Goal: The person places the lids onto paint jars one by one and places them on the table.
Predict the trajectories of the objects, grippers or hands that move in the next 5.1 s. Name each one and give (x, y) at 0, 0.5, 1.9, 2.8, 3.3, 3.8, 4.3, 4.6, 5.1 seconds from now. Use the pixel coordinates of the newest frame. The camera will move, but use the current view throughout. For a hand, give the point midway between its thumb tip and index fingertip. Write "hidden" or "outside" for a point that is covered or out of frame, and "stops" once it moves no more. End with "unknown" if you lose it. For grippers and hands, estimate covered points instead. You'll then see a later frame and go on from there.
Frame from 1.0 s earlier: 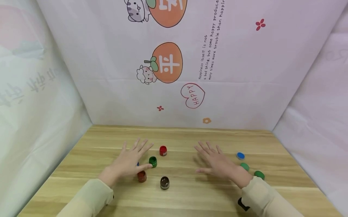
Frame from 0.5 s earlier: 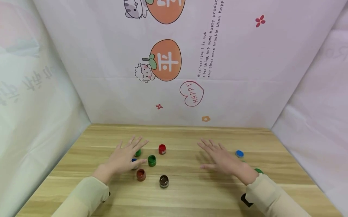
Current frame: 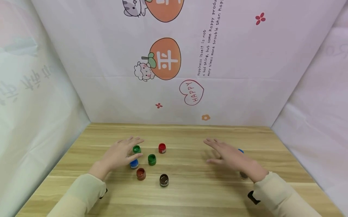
light green lid: (244, 163) (244, 163) (244, 163) (243, 162) (243, 162) (243, 160) (239, 155) (233, 153) (223, 151)
left hand: (147, 148) (143, 144) (138, 146) (140, 151) (141, 152) (137, 150) (136, 150) (138, 150) (145, 149)
right hand: (210, 151) (220, 148) (246, 162) (243, 165) (244, 165) (244, 162) (240, 156) (234, 154) (224, 152)

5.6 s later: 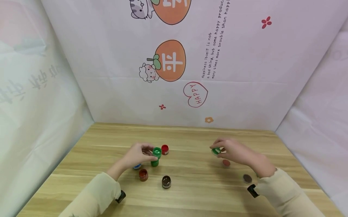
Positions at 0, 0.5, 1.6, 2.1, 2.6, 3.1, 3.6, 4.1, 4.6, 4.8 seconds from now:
light green paint jar: (157, 153) (165, 154) (174, 159) (176, 161) (177, 161) stops
light green lid: (216, 151) (206, 151) (183, 155) (180, 157) (180, 158) (180, 158) stops
left hand: (160, 154) (168, 156) (179, 160) (181, 160) (182, 160) (183, 161) stops
right hand: (217, 153) (206, 153) (183, 158) (181, 160) stops

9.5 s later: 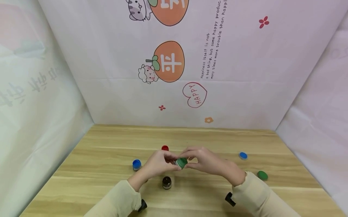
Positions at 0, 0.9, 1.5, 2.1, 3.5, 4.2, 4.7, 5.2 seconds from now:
light green paint jar: (180, 164) (179, 163) (180, 164) (180, 161) (193, 156) (205, 154) (209, 156) (209, 157)
light green lid: (183, 162) (183, 161) (183, 162) (183, 159) (195, 153) (206, 152) (210, 153) (210, 154)
left hand: (185, 164) (184, 163) (184, 163) (184, 161) (166, 156) (151, 165) (147, 172) (147, 175)
right hand: (184, 163) (183, 163) (185, 163) (185, 160) (197, 155) (207, 153) (211, 154) (212, 155)

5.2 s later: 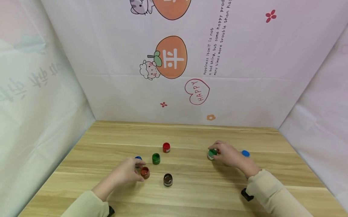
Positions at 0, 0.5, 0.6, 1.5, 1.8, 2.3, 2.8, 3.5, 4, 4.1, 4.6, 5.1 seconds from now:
reddish-brown paint jar: (145, 172) (144, 172) (144, 172) (147, 171) (149, 168) (156, 163) (162, 160) (168, 157) (170, 159) (171, 159) (175, 159) (177, 160)
reddish-brown lid: (229, 160) (229, 160) (229, 160) (229, 160) (229, 160) (229, 160) (229, 160) (230, 159) (227, 156) (225, 155) (217, 153) (205, 151)
left hand: (149, 173) (150, 174) (150, 174) (152, 173) (154, 170) (161, 166) (166, 161) (172, 159) (174, 160) (175, 160) (179, 161) (182, 161)
right hand: (214, 153) (214, 152) (214, 153) (216, 151) (220, 150) (228, 154) (229, 161) (230, 160) (227, 157) (225, 157) (218, 154) (206, 153)

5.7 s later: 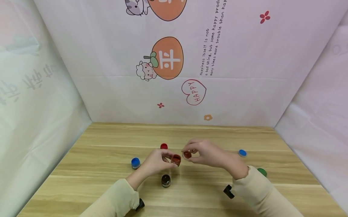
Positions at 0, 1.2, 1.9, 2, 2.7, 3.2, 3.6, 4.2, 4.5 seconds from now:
reddish-brown lid: (187, 154) (180, 159) stops
right hand: (188, 156) (181, 162) stops

